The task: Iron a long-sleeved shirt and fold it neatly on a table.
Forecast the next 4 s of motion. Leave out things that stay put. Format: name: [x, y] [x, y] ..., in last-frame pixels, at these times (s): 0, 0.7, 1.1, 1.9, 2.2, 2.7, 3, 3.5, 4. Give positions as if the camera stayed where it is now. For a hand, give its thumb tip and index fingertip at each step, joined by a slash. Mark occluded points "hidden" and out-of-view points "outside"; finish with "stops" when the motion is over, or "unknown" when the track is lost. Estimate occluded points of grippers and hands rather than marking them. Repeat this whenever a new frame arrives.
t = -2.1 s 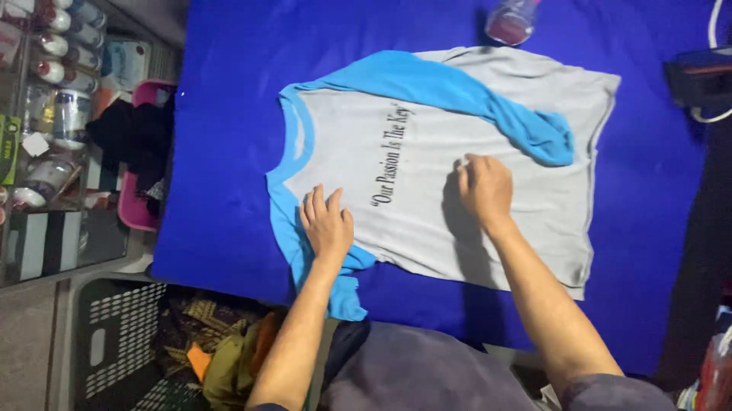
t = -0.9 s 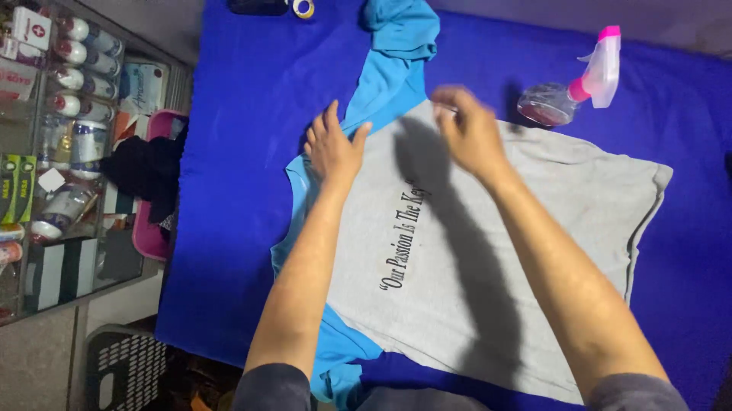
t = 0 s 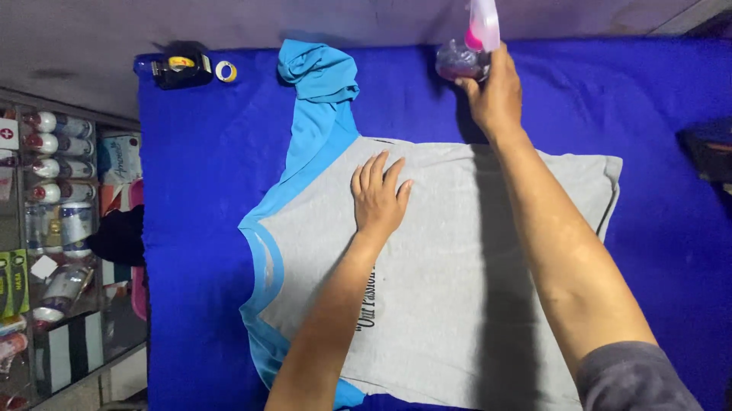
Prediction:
grey shirt with blue sleeves: [429, 272] [421, 262] [420, 259] [419, 261] [421, 261] [417, 252] [418, 255] [422, 254] [425, 254]
clear spray bottle with pink nozzle: [470, 48] [432, 46] stops
left hand: [410, 184]/[400, 160] [423, 146]/[420, 125] [419, 148]/[414, 142] [418, 139]/[413, 134] [415, 132]/[409, 128] [510, 210]/[508, 191] [521, 189]/[515, 176] [525, 180]/[522, 167] [543, 154]/[532, 141]
right hand: [458, 81]/[487, 42] [585, 159]/[606, 157] [565, 216]/[568, 209] [544, 176]/[548, 182] [559, 138]/[573, 139] [570, 165]/[587, 165] [581, 170]/[586, 181] [603, 162]/[626, 136] [608, 131]/[629, 113]

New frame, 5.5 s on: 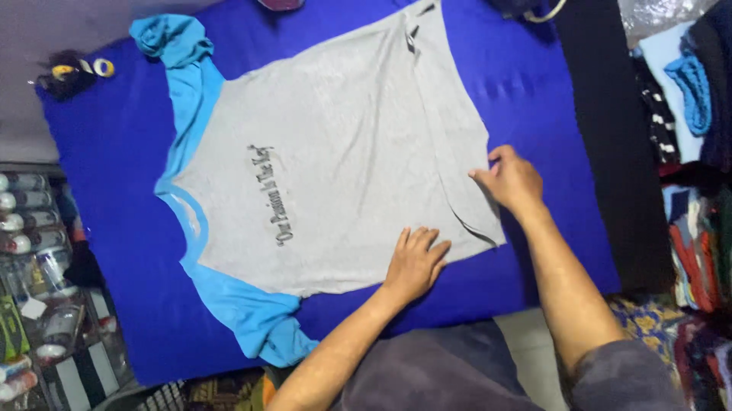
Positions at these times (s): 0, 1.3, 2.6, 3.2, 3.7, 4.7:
grey shirt with blue sleeves: [326, 174] [312, 175] [326, 201] [332, 211] [340, 208] [327, 208]
left hand: [443, 263]/[448, 241] [429, 242]/[426, 229] [279, 68]/[267, 51] [264, 56]/[259, 58] [247, 86]/[229, 79] [319, 29]/[315, 25]
right hand: [473, 173]/[493, 161] [431, 209]/[429, 200] [427, 14]/[432, 8] outside outside outside

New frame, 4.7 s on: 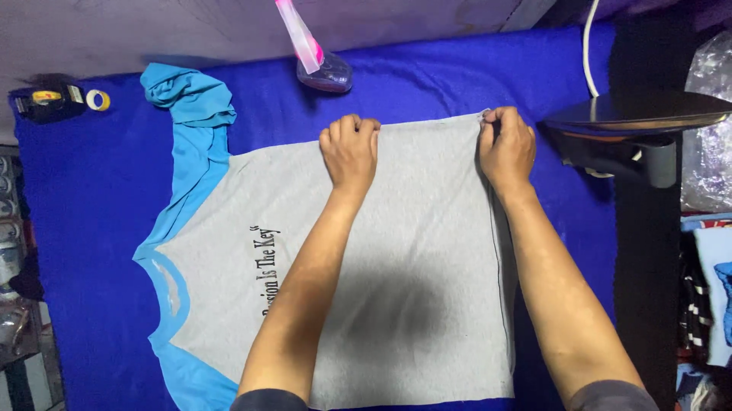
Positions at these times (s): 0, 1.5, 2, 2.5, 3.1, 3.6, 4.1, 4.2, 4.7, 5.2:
left hand: [379, 132]/[376, 127] [479, 135]/[481, 116] [487, 123]/[479, 112] [480, 175]/[471, 135] [458, 258]/[455, 231] [440, 353]/[436, 327] [395, 370]/[376, 341] [379, 379]/[359, 346] [312, 367]/[271, 345] [225, 275]/[209, 263]
right hand: [484, 123]/[493, 118] [486, 149]/[493, 147] [488, 205]/[500, 205] [488, 234]/[501, 227] [499, 303]/[513, 281] [477, 370]/[501, 345] [423, 371]/[433, 341] [424, 360]/[429, 334] [385, 328]/[398, 301] [338, 272]/[340, 252]

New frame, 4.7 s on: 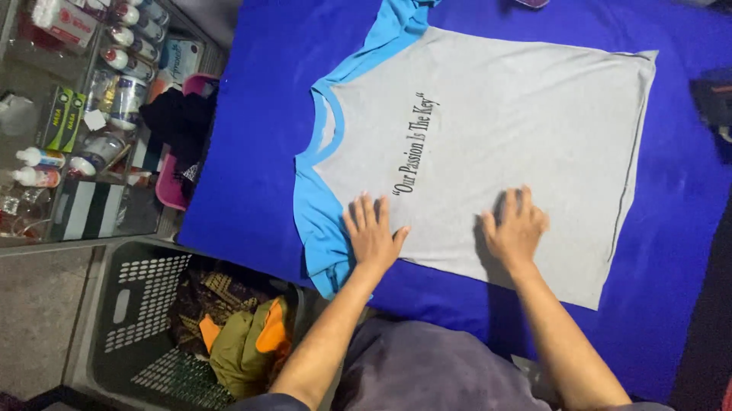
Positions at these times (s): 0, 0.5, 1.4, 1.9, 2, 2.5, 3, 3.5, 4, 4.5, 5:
left hand: [405, 232]/[376, 200] [359, 125]/[351, 109] [412, 100]/[399, 60] [452, 131]/[445, 92] [449, 135]/[442, 96] [487, 126]/[489, 89] [504, 129]/[514, 96] [512, 128]/[515, 92] [507, 125]/[512, 91] [505, 131]/[512, 92] [507, 126]/[501, 78]
right hand: [487, 217]/[513, 192] [469, 147]/[479, 128] [433, 87]/[446, 56] [513, 116]/[527, 88] [551, 100]/[586, 77] [520, 125]/[535, 109] [522, 130]/[541, 102] [577, 129]/[603, 102] [664, 146]/[686, 128] [606, 111]/[627, 88] [543, 130]/[575, 99]

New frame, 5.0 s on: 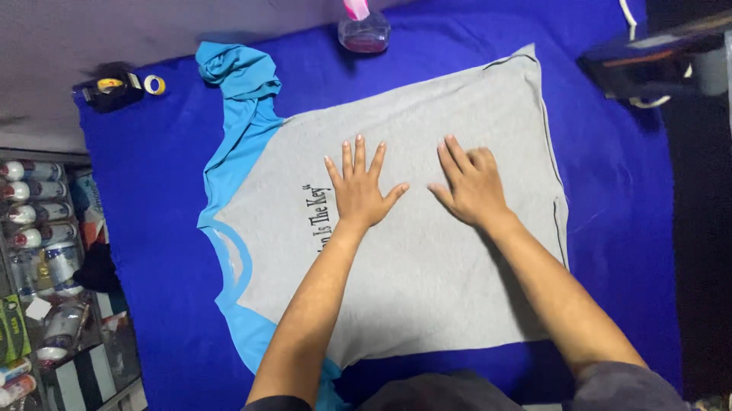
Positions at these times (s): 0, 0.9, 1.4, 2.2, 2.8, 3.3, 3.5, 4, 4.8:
clear spray bottle with pink nozzle: [363, 26] [363, 26] [363, 26] [363, 26] [389, 111] [403, 305] [418, 307] [531, 309] [462, 246]
left hand: [408, 187]/[381, 142] [449, 294]/[440, 262] [430, 340]/[406, 303] [391, 246]/[354, 219] [387, 244]/[353, 217] [322, 304]/[313, 289] [340, 331]/[329, 317] [403, 341]/[393, 329] [384, 289]/[371, 276]
right hand: [443, 177]/[459, 138] [592, 233]/[623, 220] [503, 307]/[521, 275] [393, 127]/[419, 90] [372, 106]/[374, 87] [382, 296]/[381, 288] [395, 297]/[394, 287] [514, 288]/[513, 277] [440, 236]/[441, 222]

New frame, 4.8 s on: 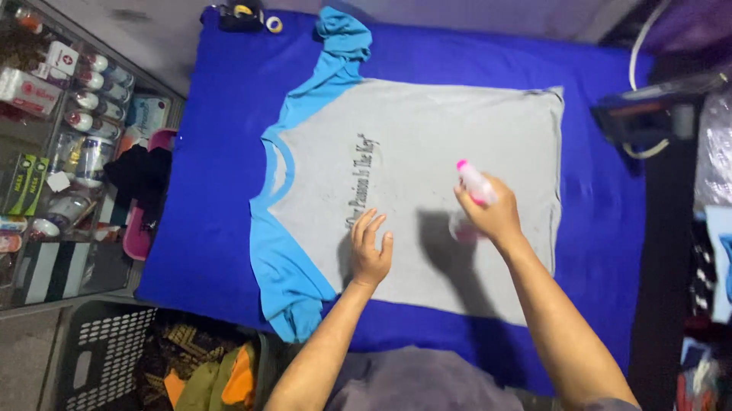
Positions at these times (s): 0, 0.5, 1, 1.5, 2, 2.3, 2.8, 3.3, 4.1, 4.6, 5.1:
clear spray bottle with pink nozzle: [472, 205] [425, 15] [419, 8] [419, 18] stops
dark electric iron with white cord: [650, 114] [650, 114] [650, 114] [650, 114] [623, 113] [479, 200] [489, 156] [507, 133] [504, 134] [466, 210] [543, 201]
left hand: [388, 234]/[382, 216] [420, 81]/[407, 45] [419, 66]/[406, 30] [445, 108]/[430, 74] [412, 218]/[407, 188] [408, 226]/[396, 194] [413, 226]/[393, 193] [411, 227]/[392, 194] [411, 227]/[393, 194] [408, 229]/[391, 196] [406, 239]/[396, 211]
right hand: [456, 192]/[460, 184] outside [401, 24]/outside [607, 136]/[642, 147] [640, 109]/[655, 114] [481, 204]/[493, 190] [481, 147]/[501, 141] [498, 102]/[524, 111] [497, 102]/[515, 104] [446, 206]/[469, 201] [545, 182]/[571, 186]

